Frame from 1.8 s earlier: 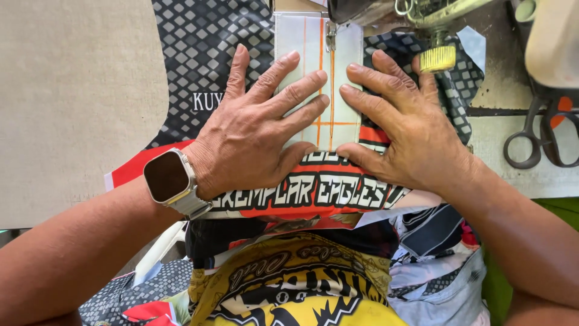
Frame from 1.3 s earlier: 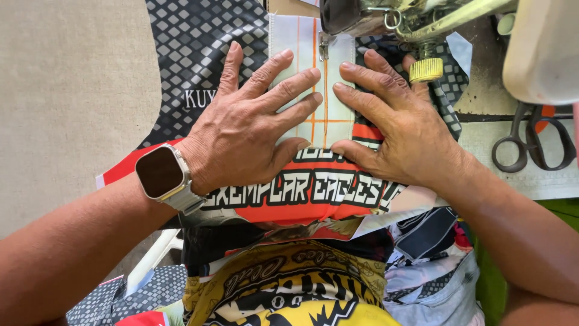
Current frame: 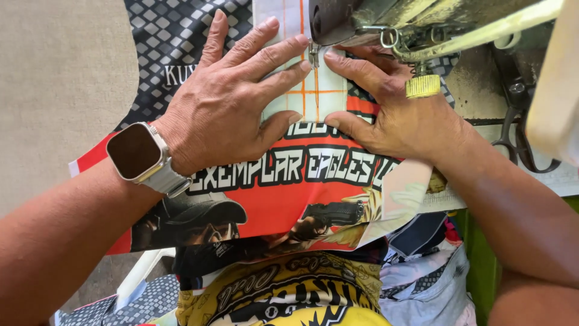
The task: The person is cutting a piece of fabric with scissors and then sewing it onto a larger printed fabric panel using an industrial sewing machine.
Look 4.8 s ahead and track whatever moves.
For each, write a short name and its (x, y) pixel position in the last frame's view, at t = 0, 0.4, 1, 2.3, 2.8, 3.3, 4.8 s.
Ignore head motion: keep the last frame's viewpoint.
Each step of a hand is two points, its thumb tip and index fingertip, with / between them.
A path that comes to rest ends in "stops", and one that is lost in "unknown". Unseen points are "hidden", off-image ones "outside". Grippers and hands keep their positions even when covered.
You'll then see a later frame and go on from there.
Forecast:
red and black printed fabric panel with white placket: (289, 131) (289, 130) (292, 127) (286, 121) (285, 119) (284, 117) (266, 146)
left hand: (293, 113)/(309, 70) (292, 108)/(308, 61) (293, 100)/(308, 50) (290, 89)/(306, 38) (290, 84)/(309, 36) (290, 80)/(305, 33) (281, 112)/(304, 73)
right hand: (329, 120)/(331, 56) (331, 113)/(334, 53) (337, 105)/(344, 59) (336, 99)/(354, 37) (387, 57)/(370, 45) (333, 91)/(348, 34) (329, 115)/(332, 71)

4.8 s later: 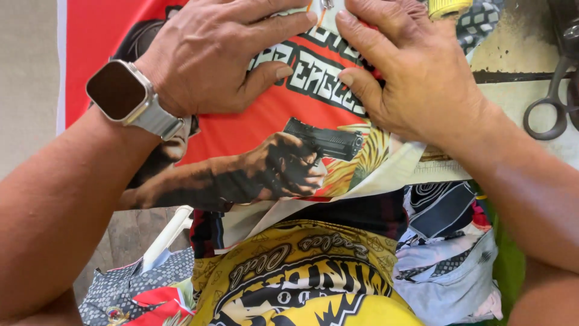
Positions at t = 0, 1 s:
red and black printed fabric panel with white placket: (271, 104) (270, 84)

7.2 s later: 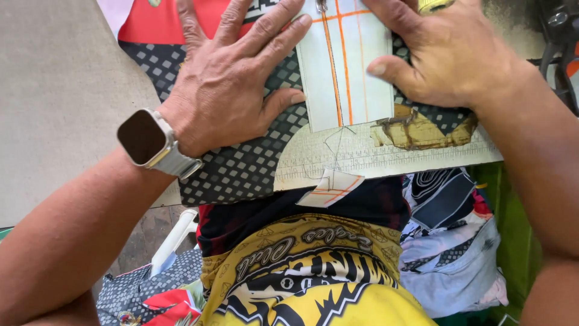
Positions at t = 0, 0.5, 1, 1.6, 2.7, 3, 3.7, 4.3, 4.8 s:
red and black printed fabric panel with white placket: (289, 63) (284, 56) (298, 59) (302, 50) (297, 39) (296, 36) (299, 31) (302, 25) (299, 20)
right hand: (367, 64)/outside (389, 60)/(415, 41) (400, 44)/outside (332, 99)/(336, 10) (331, 89)/outside (330, 84)/outside (331, 91)/(335, 11) (343, 117)/(338, 49) (342, 109)/(337, 41)

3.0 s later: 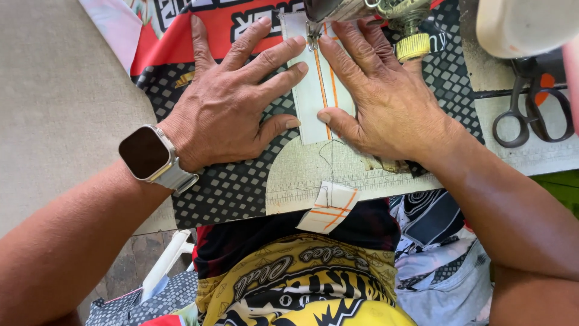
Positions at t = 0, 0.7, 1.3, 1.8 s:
red and black printed fabric panel with white placket: (289, 72) (292, 68) (295, 64) (292, 59)
left hand: (299, 121)/(304, 71) (299, 124)/(304, 74) (306, 147)/(313, 98) (304, 140)/(309, 92)
right hand: (321, 114)/(326, 36) (323, 121)/(325, 51) (334, 144)/(328, 84) (333, 138)/(327, 77)

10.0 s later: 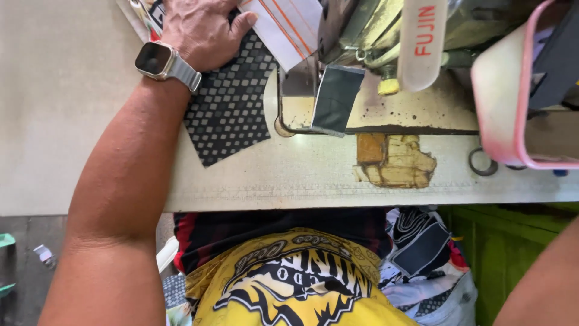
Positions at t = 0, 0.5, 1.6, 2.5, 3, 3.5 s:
red and black printed fabric panel with white placket: hidden (148, 60) (131, 145) (129, 152) (131, 152) (105, 136)
large black tailor's scissors: (489, 158) (489, 158) (356, 230) (286, 208) (322, 209) (337, 236)
small black fabric strip with white edges: (306, 90) (266, 71) (267, 109) (263, 118) (263, 118) hidden

